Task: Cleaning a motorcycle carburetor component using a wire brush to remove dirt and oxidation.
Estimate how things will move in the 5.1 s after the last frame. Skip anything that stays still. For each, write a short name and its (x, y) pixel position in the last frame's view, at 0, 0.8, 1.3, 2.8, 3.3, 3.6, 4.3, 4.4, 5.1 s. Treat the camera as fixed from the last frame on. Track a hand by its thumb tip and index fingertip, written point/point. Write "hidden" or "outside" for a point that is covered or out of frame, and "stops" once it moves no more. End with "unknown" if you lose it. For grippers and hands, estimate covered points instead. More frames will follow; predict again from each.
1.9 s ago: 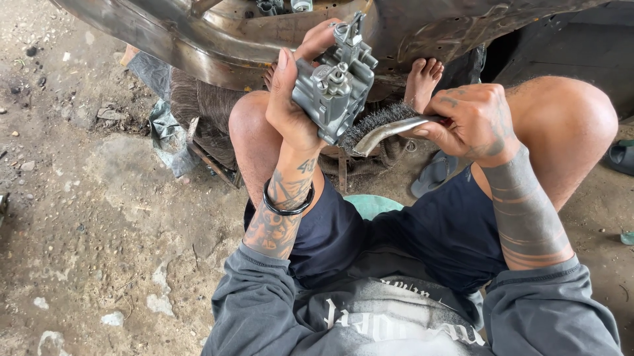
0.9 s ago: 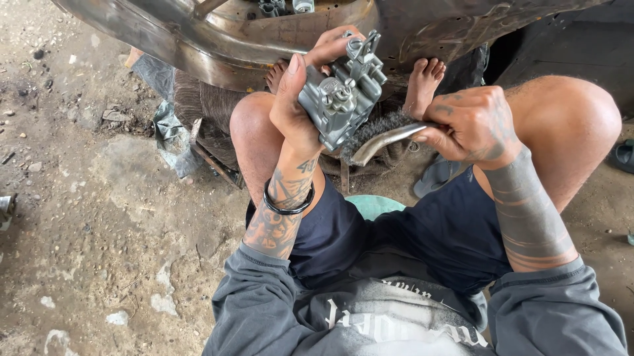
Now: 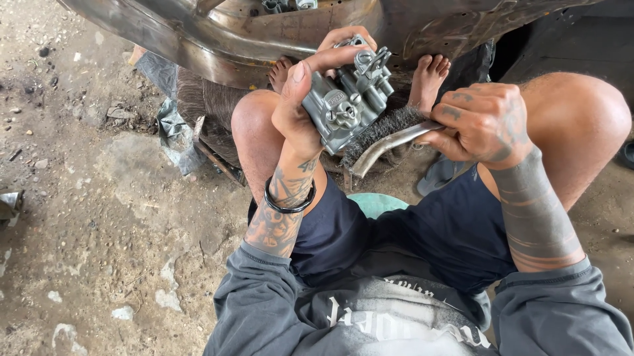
silver metal carburetor: (349, 97) (351, 101) (357, 103) (351, 100) (353, 99) (351, 97) (330, 66) (322, 62) (319, 62)
red-handled wire brush: (408, 132) (415, 130) (418, 132) (409, 134) (409, 133) (409, 133) (392, 112) (410, 81) (433, 68)
left hand: (305, 69)/(367, 57) (311, 74)/(372, 63) (321, 76)/(378, 67) (312, 73)/(371, 64) (314, 70)/(374, 61) (311, 67)/(370, 58) (286, 40)/(325, 30) (276, 43)/(317, 22) (270, 43)/(309, 22)
right hand: (420, 141)/(443, 121) (422, 145)/(455, 118) (427, 145)/(449, 118) (421, 142)/(435, 119) (421, 143)/(437, 120) (421, 143)/(442, 122) (412, 114)/(430, 117) (427, 102)/(442, 104) (432, 82)/(458, 97)

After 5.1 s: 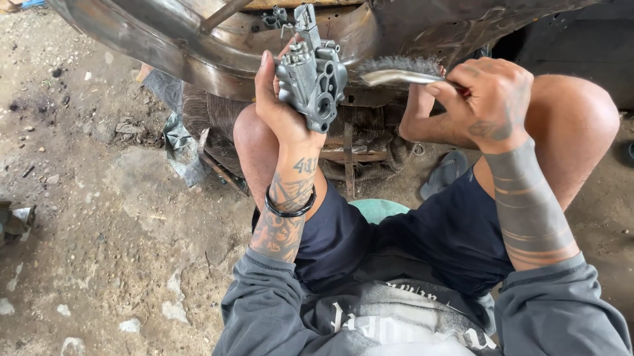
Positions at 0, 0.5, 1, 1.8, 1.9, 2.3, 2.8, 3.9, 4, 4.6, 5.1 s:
silver metal carburetor: (311, 74) (321, 75) (285, 73) (317, 59) (323, 63) (340, 56) (324, 47) (328, 51) stops
red-handled wire brush: (421, 75) (406, 107) outside (593, 103) outside (378, 105) (400, 35) (376, 103) (385, 66) (373, 106) (376, 98)
left hand: (265, 58)/(301, 38) (275, 56)/(315, 39) (243, 66)/(266, 40) (283, 55)/(317, 31) (285, 52)/(322, 31) (300, 41)/(328, 29) (295, 30)/(309, 22) (301, 33)/(313, 29) stops
right hand: (420, 89)/(447, 102) (418, 108)/(427, 99) outside (571, 134)/(552, 119) (630, 76)/(523, 100) (410, 97)/(410, 112) (409, 62)/(409, 82) (398, 93)/(401, 114) (398, 89)/(403, 110) (396, 100)/(395, 118) (400, 91)/(402, 107)

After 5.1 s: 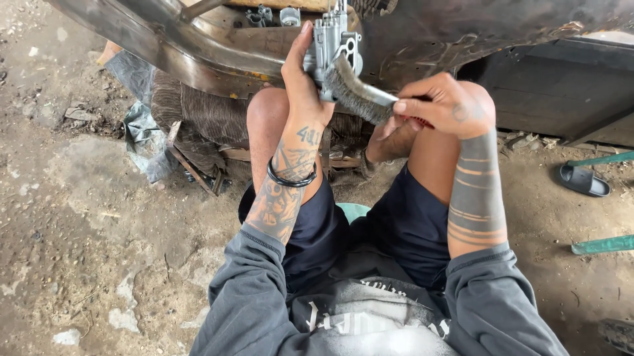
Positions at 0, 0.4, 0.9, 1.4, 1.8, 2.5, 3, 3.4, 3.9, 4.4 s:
red-handled wire brush: (373, 100) (386, 66) (375, 95) (369, 105) (387, 67) (383, 80) (383, 87) (392, 63) (388, 70) (386, 82)
right hand: (397, 95)/(397, 111) (401, 80)/(403, 103) (397, 92)/(398, 111) (392, 102)/(393, 116) (400, 90)/(402, 109) stops

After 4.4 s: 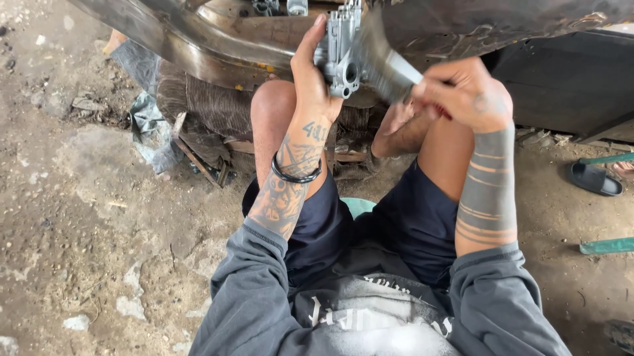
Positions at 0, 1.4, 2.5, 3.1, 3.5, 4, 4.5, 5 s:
red-handled wire brush: (396, 74) (406, 58) (390, 90) (409, 56) (389, 96) (390, 98) (390, 99) (395, 92)
right hand: (412, 84)/(418, 107) (418, 79)/(416, 99) (412, 91)/(419, 112) (416, 82)/(418, 102) (410, 94)/(421, 114) (409, 106)/(420, 118) (408, 96)/(420, 115) (413, 96)/(417, 109)

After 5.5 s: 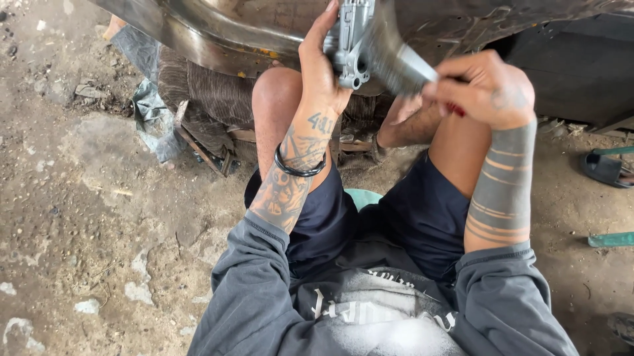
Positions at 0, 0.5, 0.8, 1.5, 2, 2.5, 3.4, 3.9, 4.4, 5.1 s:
red-handled wire brush: (409, 67) (407, 67) (399, 83) (396, 90) (397, 82) (412, 56) (396, 92) (414, 54) (423, 38) (409, 57)
right hand: (426, 80)/(431, 94) (424, 79)/(431, 98) (420, 87)/(427, 104) (420, 94)/(429, 112) (420, 88)/(419, 102) (423, 76)/(437, 101) (420, 92)/(424, 109) (423, 75)/(431, 96) (429, 67)/(433, 93) (425, 73)/(432, 97)

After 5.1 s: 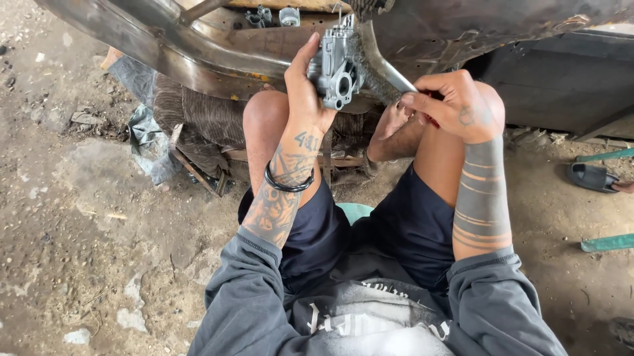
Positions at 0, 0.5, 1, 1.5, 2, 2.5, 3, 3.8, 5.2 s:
red-handled wire brush: (386, 77) (387, 92) (389, 74) (390, 73) (390, 72) (390, 73) (392, 68) (390, 74) (386, 92)

